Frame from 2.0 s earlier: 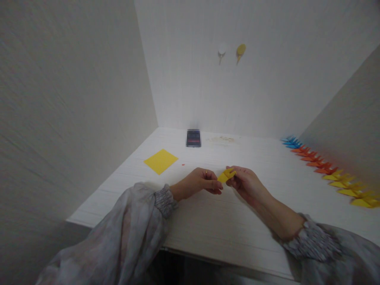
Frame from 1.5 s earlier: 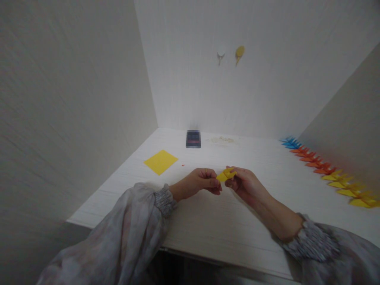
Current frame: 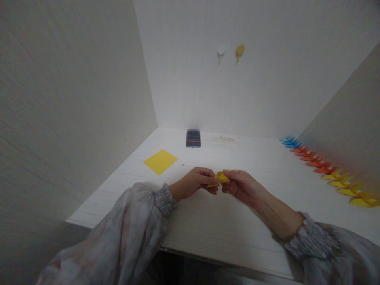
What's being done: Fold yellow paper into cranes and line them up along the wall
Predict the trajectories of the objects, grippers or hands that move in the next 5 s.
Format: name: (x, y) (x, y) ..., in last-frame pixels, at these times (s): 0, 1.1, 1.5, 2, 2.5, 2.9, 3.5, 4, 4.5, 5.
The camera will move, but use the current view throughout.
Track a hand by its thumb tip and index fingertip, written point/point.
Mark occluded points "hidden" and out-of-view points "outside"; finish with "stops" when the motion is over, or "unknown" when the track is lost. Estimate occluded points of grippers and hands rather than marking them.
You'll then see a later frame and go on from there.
yellow paper crane: (221, 178) (222, 181) (222, 180) (223, 184) (221, 185) (221, 185) (218, 176) (223, 172) stops
left hand: (221, 181)/(216, 185) (221, 183)/(216, 173) (220, 183)/(216, 174) (222, 188)/(223, 179) (220, 190)/(224, 180) (219, 190)/(223, 181) (218, 181)/(215, 172) (222, 181)/(217, 182) (219, 179)/(216, 182) (212, 165)/(212, 167)
right hand: (223, 172)/(222, 177) (225, 171)/(229, 179) (232, 163)/(224, 170) (226, 175)/(219, 171) (224, 174)/(221, 180) (223, 175)/(221, 178) (226, 178)/(224, 175) (227, 173)/(231, 180) (228, 171)/(232, 177) (228, 172)/(228, 175)

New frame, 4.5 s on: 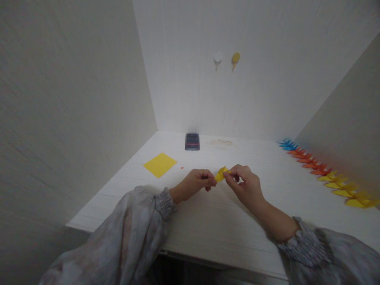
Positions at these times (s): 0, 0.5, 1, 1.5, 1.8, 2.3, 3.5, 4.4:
yellow paper crane: (220, 175) (221, 173) (218, 178) (220, 177) (222, 177) (222, 176) (269, 174) hidden
left hand: (217, 182)/(214, 185) (211, 169)/(210, 171) (214, 182)/(214, 169) (217, 181)/(215, 170) (217, 184)/(216, 171) (216, 182)/(216, 170) (213, 181)/(213, 175) (214, 183)/(214, 179)
right hand: (226, 174)/(230, 180) (225, 175)/(226, 178) (220, 179)/(219, 182) (230, 164)/(226, 172) (224, 171)/(224, 176) (227, 168)/(222, 172) (271, 171)/(269, 173) unknown

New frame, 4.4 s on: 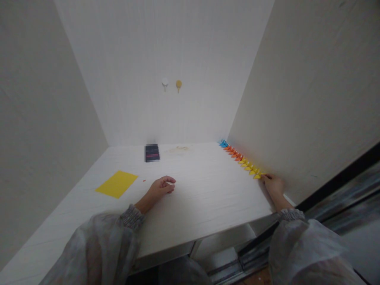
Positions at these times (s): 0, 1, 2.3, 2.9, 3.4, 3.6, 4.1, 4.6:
yellow paper sheet: (117, 184) (117, 184) (122, 177) (130, 178) (157, 175) (159, 175) (166, 166) (168, 167)
left hand: (175, 186)/(175, 182) (174, 186)/(175, 182) (135, 181)/(128, 182) (131, 181)/(132, 184) (150, 177)/(155, 174) (150, 175)/(151, 175) (167, 175)/(162, 164) (168, 176)/(165, 170)

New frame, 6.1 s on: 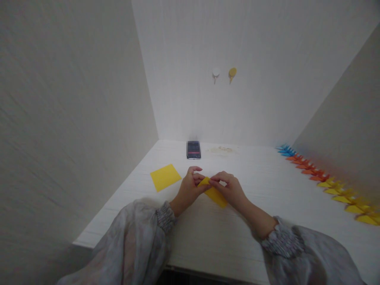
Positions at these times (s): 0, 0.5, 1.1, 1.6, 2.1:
left hand: (212, 185)/(202, 172) (210, 183)/(201, 170) (210, 182)/(201, 170) (208, 178)/(197, 167) (207, 176)/(197, 167)
right hand: (210, 181)/(210, 184) (213, 179)/(211, 181) (213, 179)/(212, 180) (215, 176)/(214, 178) (216, 176)/(214, 178)

